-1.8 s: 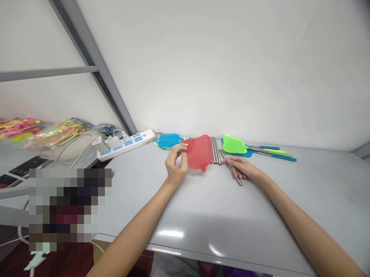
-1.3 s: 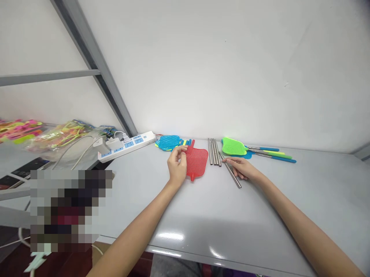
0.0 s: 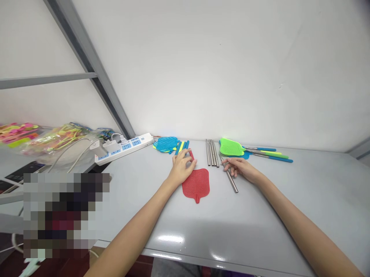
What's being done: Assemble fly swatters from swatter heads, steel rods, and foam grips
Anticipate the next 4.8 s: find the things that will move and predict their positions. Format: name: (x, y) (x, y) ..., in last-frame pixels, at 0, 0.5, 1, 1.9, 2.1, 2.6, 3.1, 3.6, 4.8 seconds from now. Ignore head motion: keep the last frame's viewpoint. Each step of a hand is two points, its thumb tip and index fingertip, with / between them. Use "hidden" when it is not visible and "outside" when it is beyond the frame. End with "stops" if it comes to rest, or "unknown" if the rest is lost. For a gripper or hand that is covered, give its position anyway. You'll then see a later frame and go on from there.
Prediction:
steel rod: (228, 174) (229, 174) (232, 175) (234, 177) (242, 185) (236, 178) (247, 180) (249, 174) (253, 175)
red foam grip: (191, 155) (195, 163) (205, 165) (229, 189) (229, 190) (226, 190) (228, 188) (226, 186) (239, 174)
left hand: (195, 161)/(195, 165) (194, 165)/(201, 166) (202, 168)/(211, 167) (226, 197)/(235, 195) (225, 197)/(235, 195) (224, 195)/(229, 193) (221, 193)/(232, 189) (214, 178)/(223, 175) (200, 182)/(197, 175)
right hand: (229, 159)/(223, 163) (226, 166)/(226, 177) (226, 164)/(223, 174) (229, 162)/(227, 171) (228, 162)/(226, 172) (240, 183)/(241, 179) (246, 176)/(247, 182) (246, 169)/(245, 176) (250, 168)/(245, 177)

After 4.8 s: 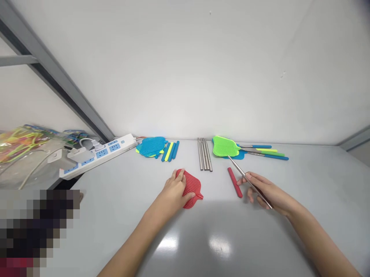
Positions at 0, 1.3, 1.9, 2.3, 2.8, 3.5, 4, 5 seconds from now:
red swatter head: (189, 188) (190, 187) (189, 186) (190, 181) stops
steel rod: (250, 183) (243, 177) (253, 168) (250, 175) (238, 179) (256, 175) (250, 192) (263, 175)
red foam grip: (235, 182) (238, 178) (234, 164) (234, 164) (234, 164) (233, 160) (271, 190) (271, 190)
left hand: (192, 192)/(189, 183) (200, 205)/(188, 175) (198, 199)/(188, 176) (199, 190)/(191, 170) (201, 188)/(192, 171) (200, 187)/(190, 167) (200, 188)/(191, 169) (200, 191)/(194, 171)
right hand: (247, 176)/(242, 185) (247, 184)/(240, 178) (248, 172)/(242, 170) (245, 173)/(237, 172) (242, 181)/(236, 183) (255, 175)/(252, 176) (256, 194)/(257, 202) (265, 176)/(264, 181)

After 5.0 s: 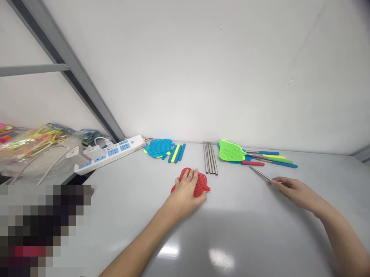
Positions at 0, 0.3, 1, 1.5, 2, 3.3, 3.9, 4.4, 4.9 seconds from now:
red swatter head: (196, 183) (196, 184) (197, 181) (197, 182) (198, 184) (192, 190) (194, 191) (195, 189) (198, 191)
steel rod: (270, 180) (269, 178) (239, 195) (238, 197) (239, 200) (241, 203) (243, 204) (244, 202) (246, 203)
left hand: (205, 192)/(199, 172) (205, 193)/(200, 172) (207, 188)/(199, 173) (208, 190)/(202, 175) (214, 197)/(204, 173) (200, 177)/(200, 182) (202, 180)/(202, 183) (201, 178)/(202, 181) (204, 179)/(205, 181)
right hand: (272, 181)/(271, 186) (271, 179)/(269, 183) (244, 196)/(235, 197) (243, 200)/(235, 203) (243, 201)/(240, 210) (246, 204)/(238, 207) (248, 203)/(237, 199) stops

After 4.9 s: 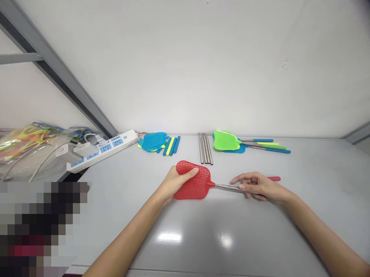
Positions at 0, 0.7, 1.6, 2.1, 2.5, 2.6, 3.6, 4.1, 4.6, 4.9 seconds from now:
red swatter head: (193, 181) (184, 180) (189, 181) (191, 180) (192, 181) (192, 181) (189, 180) (189, 182) (193, 185) (195, 185)
left hand: (198, 169)/(199, 171) (189, 164)/(192, 168) (195, 166)/(197, 170) (197, 168)/(197, 171) (198, 169)/(198, 173) (198, 169)/(198, 173) (193, 165)/(196, 169) (195, 168)/(196, 173) (200, 171)/(199, 176) (202, 173)/(199, 179)
right hand: (241, 187)/(232, 185) (245, 188)/(236, 192) (246, 186)/(237, 189) (247, 185)/(239, 191) (248, 185)/(240, 191) (247, 185)/(240, 192) (248, 187)/(243, 192) (245, 192)/(243, 201) (246, 191)/(242, 198) (246, 191)/(242, 198)

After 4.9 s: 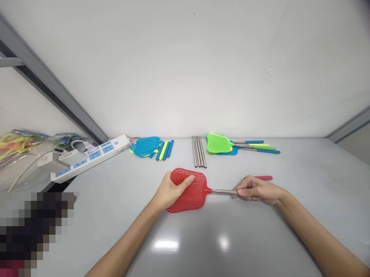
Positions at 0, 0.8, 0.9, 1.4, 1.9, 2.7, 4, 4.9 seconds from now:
left hand: (194, 177)/(192, 183) (197, 182)/(195, 189) (197, 182)/(195, 191) (196, 179)/(192, 189) (192, 174)/(192, 184) (190, 172)/(192, 180) stops
right hand: (239, 193)/(235, 200) (240, 194)/(235, 200) (240, 194)/(235, 201) (240, 193)/(239, 203) (239, 192)/(236, 201) (239, 191)/(228, 191) stops

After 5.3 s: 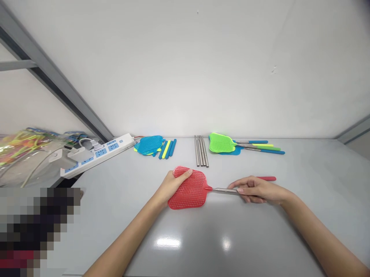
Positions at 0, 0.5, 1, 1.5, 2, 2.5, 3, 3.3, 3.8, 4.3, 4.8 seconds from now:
left hand: (192, 172)/(193, 179) (191, 172)/(194, 179) (191, 172)/(193, 178) (191, 172)/(193, 178) (191, 172)/(193, 179) (191, 172)/(194, 178) (187, 169)/(191, 179) (186, 170)/(190, 179) (186, 169)/(191, 179) (186, 167)/(191, 176) (182, 164)/(185, 163)

